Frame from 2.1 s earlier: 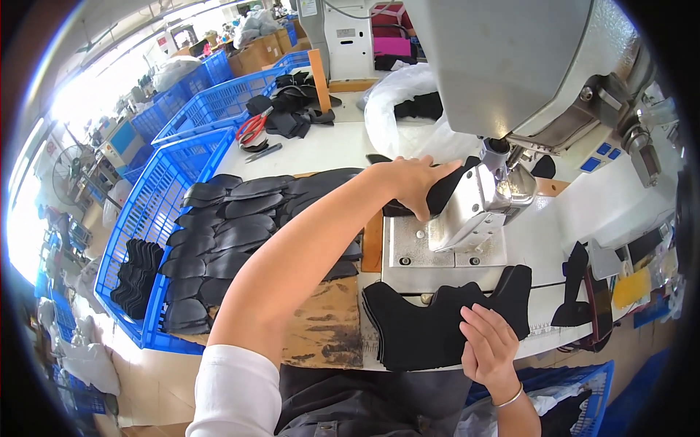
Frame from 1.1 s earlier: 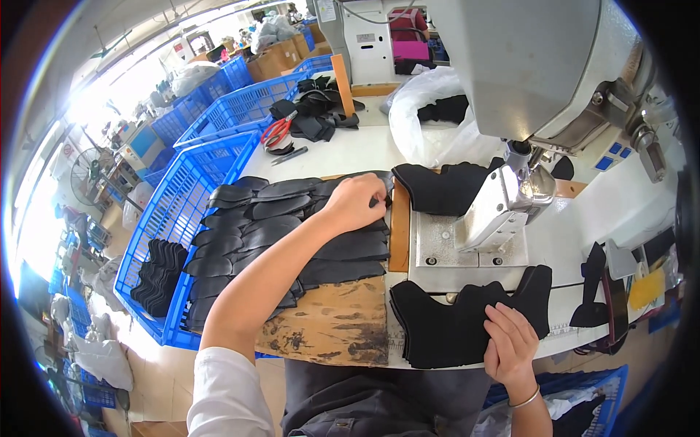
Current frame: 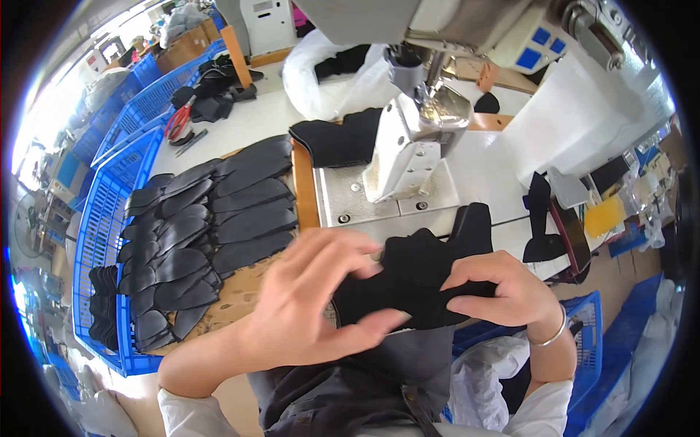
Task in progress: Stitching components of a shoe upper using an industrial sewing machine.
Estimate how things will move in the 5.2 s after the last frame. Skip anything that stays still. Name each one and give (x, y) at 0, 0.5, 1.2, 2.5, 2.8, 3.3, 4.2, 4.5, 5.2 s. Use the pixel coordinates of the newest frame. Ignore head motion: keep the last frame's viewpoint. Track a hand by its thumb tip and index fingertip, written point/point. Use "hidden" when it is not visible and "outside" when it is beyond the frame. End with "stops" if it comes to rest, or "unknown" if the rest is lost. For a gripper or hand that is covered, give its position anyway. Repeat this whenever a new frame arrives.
black fabric shoe upper: (418, 268) (418, 268) (418, 268) (418, 268) (418, 268) (418, 268) (418, 268) (418, 268) (251, 122)
black leather patch: (407, 293) (433, 276) (434, 280) (409, 289) (415, 286) (442, 285) (464, 282) (459, 286) (210, 101)
left hand: (393, 318)/(373, 276) (424, 310)/(386, 300) (427, 311)/(390, 302) (391, 310)/(368, 303) (386, 314)/(369, 301) (419, 354)/(451, 293) (409, 352)/(455, 306) (413, 348)/(460, 301) (216, 179)/(223, 116)
right hand: (452, 306)/(446, 288) (442, 305)/(438, 272) (445, 304)/(443, 272) (439, 313)/(444, 270) (444, 308)/(455, 268) (470, 284)/(483, 279) (489, 293)/(495, 261) (490, 286)/(495, 255) (451, 308)/(452, 275)

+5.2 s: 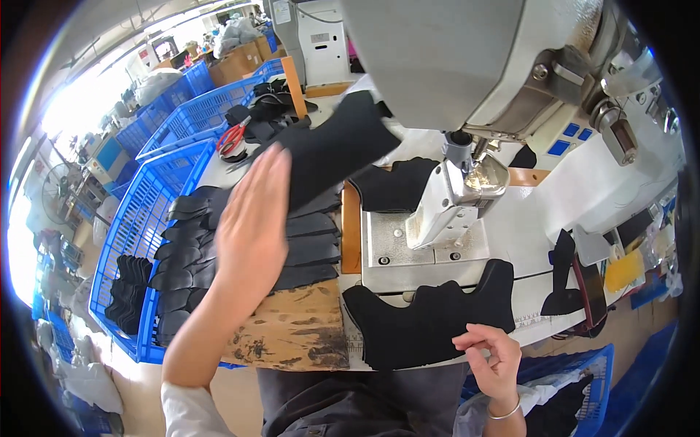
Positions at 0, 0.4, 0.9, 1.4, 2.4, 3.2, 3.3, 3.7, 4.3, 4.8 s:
black fabric shoe upper: (312, 162) (415, 188) (404, 184) stops
left hand: (275, 209)/(289, 155) (407, 206)/(418, 174) (324, 232)/(324, 215) (306, 209)/(309, 203) (397, 366)/(440, 301) (384, 357)/(447, 291) (384, 362)/(443, 294) (326, 239)/(319, 234) (341, 214)/(339, 196) (337, 213)/(337, 197)
right hand: (467, 351)/(472, 321) (487, 335)/(485, 323) (503, 335)/(502, 327) (509, 337)/(507, 329) (533, 328)/(527, 322) stops

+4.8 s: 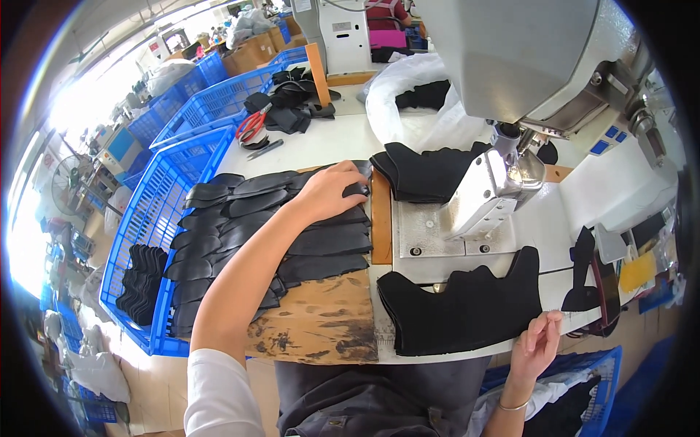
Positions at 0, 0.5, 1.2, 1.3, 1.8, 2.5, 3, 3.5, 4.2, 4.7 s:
black leather patch: (334, 177) (350, 173) (334, 175) (324, 180) (304, 183) (253, 179) (265, 164) (253, 164) (265, 148) (262, 153)
left hand: (364, 203)/(364, 186) (361, 189)/(347, 182) (310, 172)/(308, 174) (320, 172)/(316, 176) (279, 171)/(281, 175) (228, 173)/(236, 174) (248, 133)/(250, 138) (233, 150)/(231, 142) (270, 167)/(260, 134) (281, 162)/(271, 149)
right hand: (555, 322)/(550, 315) (554, 321)/(550, 315) (550, 326)/(544, 319) (491, 333)/(490, 320) (340, 211)/(342, 175) (328, 197)/(336, 182) (286, 211)/(288, 185) (291, 209)/(290, 183) (297, 208)/(291, 174) (296, 209)/(290, 176)

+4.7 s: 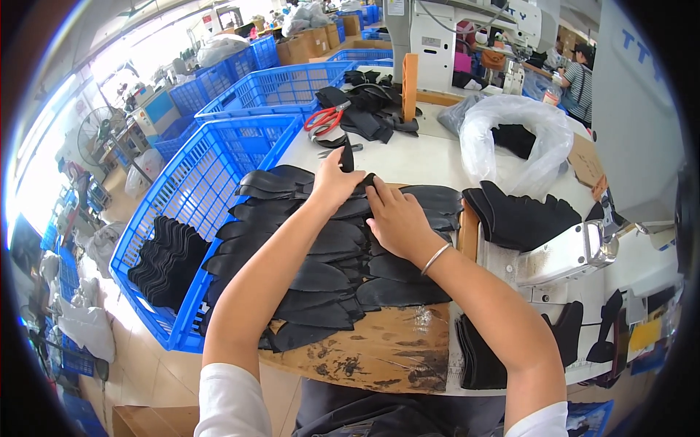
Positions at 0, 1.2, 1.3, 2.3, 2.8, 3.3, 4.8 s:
black leather patch: (346, 156) (256, 170) (256, 174) (409, 374) (452, 374) (500, 409) (465, 431)
left hand: (364, 170)/(352, 152) (259, 150)/(252, 171) (262, 161)/(250, 182) (377, 373)/(384, 365) (460, 388)/(465, 376) (487, 396)/(494, 387) outside/(453, 435)
right hand: (370, 223)/(371, 188) (387, 204)/(394, 167) (390, 201)/(397, 165) (436, 312)/(419, 296) (456, 411)/(472, 370) (523, 420)/(510, 409) (489, 423)/(489, 423)

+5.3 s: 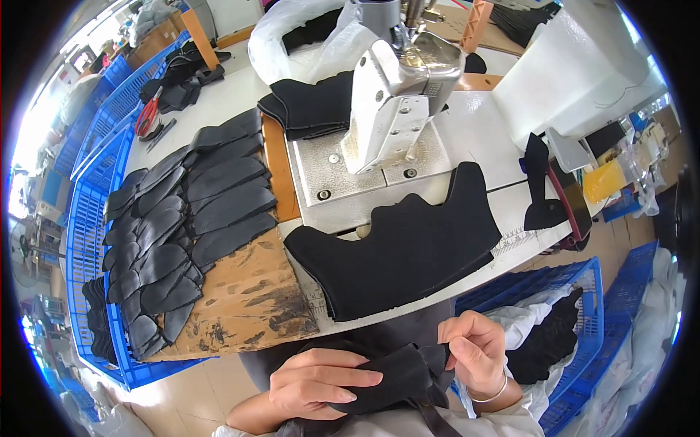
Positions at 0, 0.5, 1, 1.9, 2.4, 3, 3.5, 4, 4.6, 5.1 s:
black leather patch: (392, 378) (363, 369) (400, 338) (420, 264) (420, 265) (413, 265) (410, 269) (419, 263) (440, 266) (438, 259)
left hand: (363, 401)/(352, 388) (349, 383)/(324, 365) (367, 347)/(371, 336) (404, 287)/(366, 287) (405, 291)/(368, 287) (389, 294)/(358, 289) (385, 297)/(357, 290) (409, 336)/(430, 259) (402, 334)/(434, 278) (402, 329)/(441, 273)
right hand: (451, 342)/(448, 348) (480, 328)/(466, 311) (443, 333)/(439, 320) (450, 267)/(463, 244) (450, 267)/(464, 247) (442, 279)/(460, 239) (441, 280)/(461, 239) (442, 261)/(454, 236) (466, 249)/(476, 244) (473, 250)/(477, 229)

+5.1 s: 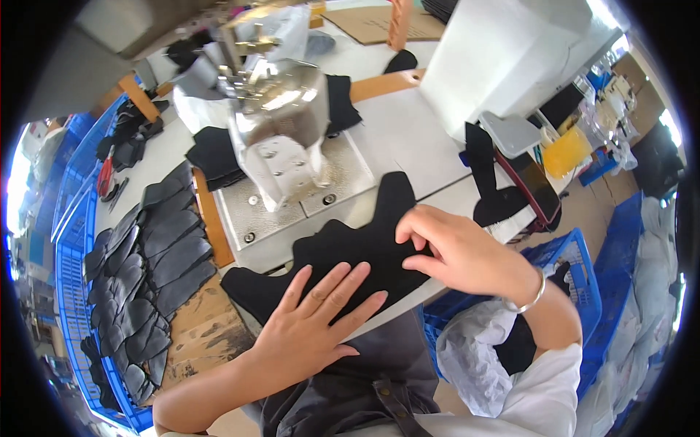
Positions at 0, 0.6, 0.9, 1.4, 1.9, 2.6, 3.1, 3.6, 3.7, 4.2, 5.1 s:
black fabric shoe upper: (337, 253) (337, 253) (353, 259) (130, 149) (268, 133) (220, 152) stops
black leather patch: hidden (145, 279) (145, 279) (145, 279) (145, 279) (145, 279) (156, 276) (167, 264) (159, 267) (56, 319) (274, 323)
left hand: (354, 355)/(380, 296) (381, 325)/(370, 258) (354, 306)/(351, 257) (116, 205)/(117, 160) (262, 186)/(263, 104) (187, 246)/(180, 236) (214, 241)/(207, 240) (197, 243)/(200, 246) (177, 244)/(182, 248) (56, 330)/(59, 320) (311, 312)/(282, 286)
right hand: (413, 266)/(412, 245) (417, 280)/(398, 254) (410, 264)/(402, 249) (401, 267)/(387, 243) (401, 288)/(387, 270) (411, 296)/(398, 277) (384, 314)/(368, 297) (213, 270)/(189, 229) (217, 270)/(189, 224) (206, 259)/(185, 225) (379, 320)/(367, 295)

